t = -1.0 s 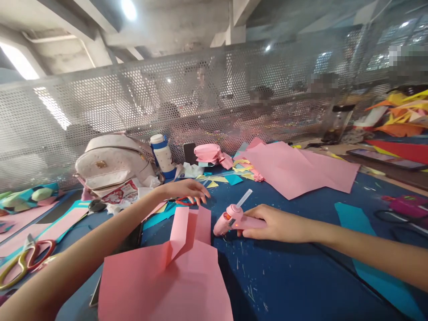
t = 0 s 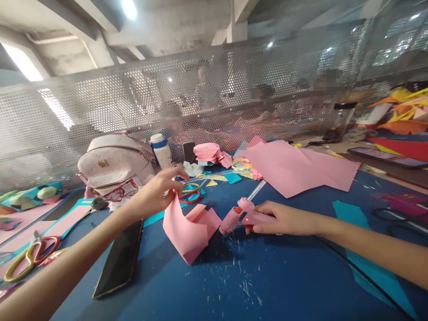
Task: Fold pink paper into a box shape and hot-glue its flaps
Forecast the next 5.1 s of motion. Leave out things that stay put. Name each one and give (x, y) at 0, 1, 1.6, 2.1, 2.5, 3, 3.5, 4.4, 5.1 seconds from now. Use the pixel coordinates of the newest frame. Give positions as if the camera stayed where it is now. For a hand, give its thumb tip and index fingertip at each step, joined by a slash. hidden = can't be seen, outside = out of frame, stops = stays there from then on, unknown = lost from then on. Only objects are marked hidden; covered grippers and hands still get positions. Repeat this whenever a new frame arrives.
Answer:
folded pink paper: (189, 231) (182, 202) (189, 206) (199, 209) (202, 212) (203, 217) (195, 223) (188, 225) (189, 229)
pink hot glue gun: (241, 215) (226, 224) (227, 226) (222, 206) (218, 207) (217, 209) (214, 195) (240, 190) (227, 194)
left hand: (169, 191)/(178, 203) (172, 183)/(171, 182) (187, 240)/(183, 194) (177, 219)/(176, 191) (172, 212)/(180, 196) (184, 220)/(183, 197) (181, 231)/(204, 217) (184, 230)/(192, 227) (186, 236)/(195, 228)
right hand: (252, 230)/(247, 232) (235, 240)/(222, 223) (239, 241)/(229, 228) (232, 225)/(226, 226) (229, 226)/(221, 230) (226, 228)/(219, 233) (221, 213)/(217, 221) (242, 209)/(235, 214) (231, 213)/(226, 219)

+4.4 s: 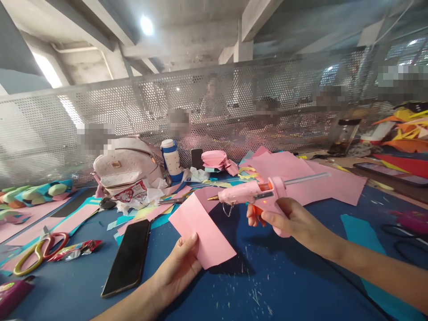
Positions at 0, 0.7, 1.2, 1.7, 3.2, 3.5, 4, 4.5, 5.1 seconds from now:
pink hot glue gun: (256, 194) (243, 198) (241, 196) (242, 200) (241, 201) (241, 201) (244, 204) (245, 208) (247, 211)
left hand: (198, 232)/(205, 229) (201, 237)/(208, 230) (202, 241)/(208, 239) (201, 241)/(207, 238) (201, 244)/(208, 237) (202, 244)/(206, 235) (201, 242)/(204, 237) (201, 241)/(206, 234) (201, 239)/(208, 233)
right hand: (259, 212)/(250, 217) (248, 216)/(241, 222) (244, 213)/(242, 223) (246, 218)/(250, 227) (244, 218)/(235, 215) (245, 220)/(234, 214) (248, 223)/(231, 202) (248, 228)/(228, 203) (251, 230)/(231, 208)

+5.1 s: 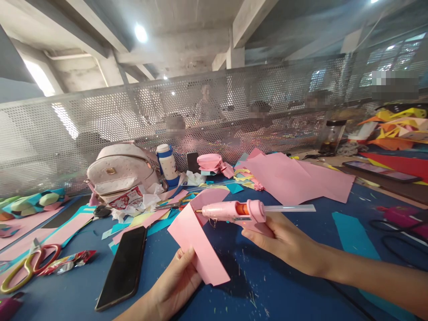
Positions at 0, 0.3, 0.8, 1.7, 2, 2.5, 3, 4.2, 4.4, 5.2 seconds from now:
pink hot glue gun: (239, 213) (241, 216) (243, 220) (248, 230) (248, 248) (251, 258) (250, 250) (247, 248) (251, 255) (263, 192)
right hand: (242, 232)/(223, 211) (245, 235)/(227, 215) (247, 240)/(230, 219) (255, 242)/(260, 247) (254, 255)/(263, 254) (260, 259)/(262, 255) (259, 254)/(268, 255) (257, 253)/(267, 251) (260, 258)/(267, 254) (262, 195)/(258, 208)

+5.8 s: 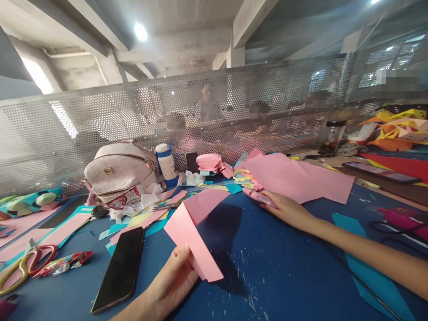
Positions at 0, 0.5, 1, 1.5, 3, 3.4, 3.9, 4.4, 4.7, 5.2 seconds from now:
folded pink paper: (193, 234) (193, 233) (193, 235) (183, 225) (205, 241) (204, 240) (193, 247) (193, 258) (193, 251) (195, 250)
pink hot glue gun: (259, 197) (268, 197) (269, 201) stops
left hand: (192, 244)/(196, 241) (191, 244)/(193, 242) (193, 247)/(197, 244) (184, 238)/(185, 238) (188, 237)/(185, 205) (188, 241)/(185, 211) (172, 220)/(178, 215) (169, 224)/(182, 216) (171, 226)/(185, 221) (176, 230)/(186, 228)
right hand: (260, 203)/(256, 197) (268, 208)/(267, 207) (266, 249)/(251, 226) (204, 195)/(197, 196) (198, 217)/(193, 228) (192, 238)/(193, 248) (190, 287)/(192, 292) (227, 299)/(225, 301) (213, 298)/(200, 289) (214, 297)/(201, 292)

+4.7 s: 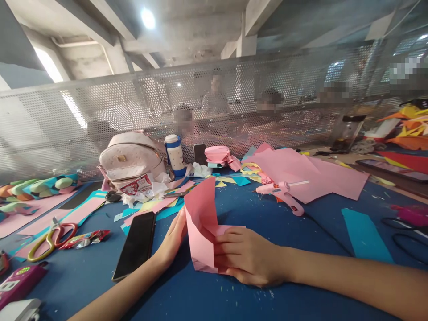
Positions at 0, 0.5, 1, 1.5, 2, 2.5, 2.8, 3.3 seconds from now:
folded pink paper: (206, 232) (207, 232) (206, 232) (207, 232) (207, 233) (212, 235) (212, 235) (218, 236)
left hand: (186, 209)/(198, 206) (190, 214)/(198, 212) (189, 214)/(197, 214) (190, 214)/(199, 215) (190, 214)/(198, 211) (189, 214)/(197, 205) (184, 243)/(196, 202) (205, 255)/(200, 209)
right hand: (226, 273)/(213, 265) (226, 272)/(214, 268) (228, 277)/(220, 274) (228, 278)/(218, 274) (228, 269)/(215, 261) (230, 249)/(230, 256) (235, 234)/(241, 250) (234, 228)/(228, 240)

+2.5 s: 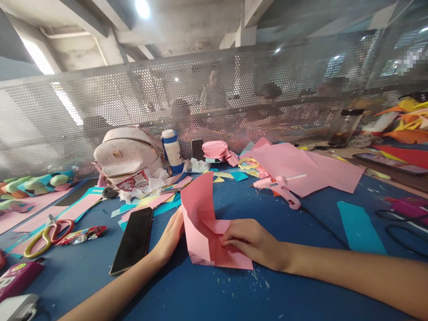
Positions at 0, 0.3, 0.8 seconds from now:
left hand: (185, 209)/(194, 200) (179, 237)/(193, 197) (201, 249)/(197, 203)
right hand: (226, 242)/(226, 249) (231, 228)/(237, 243) (231, 222)/(224, 233)

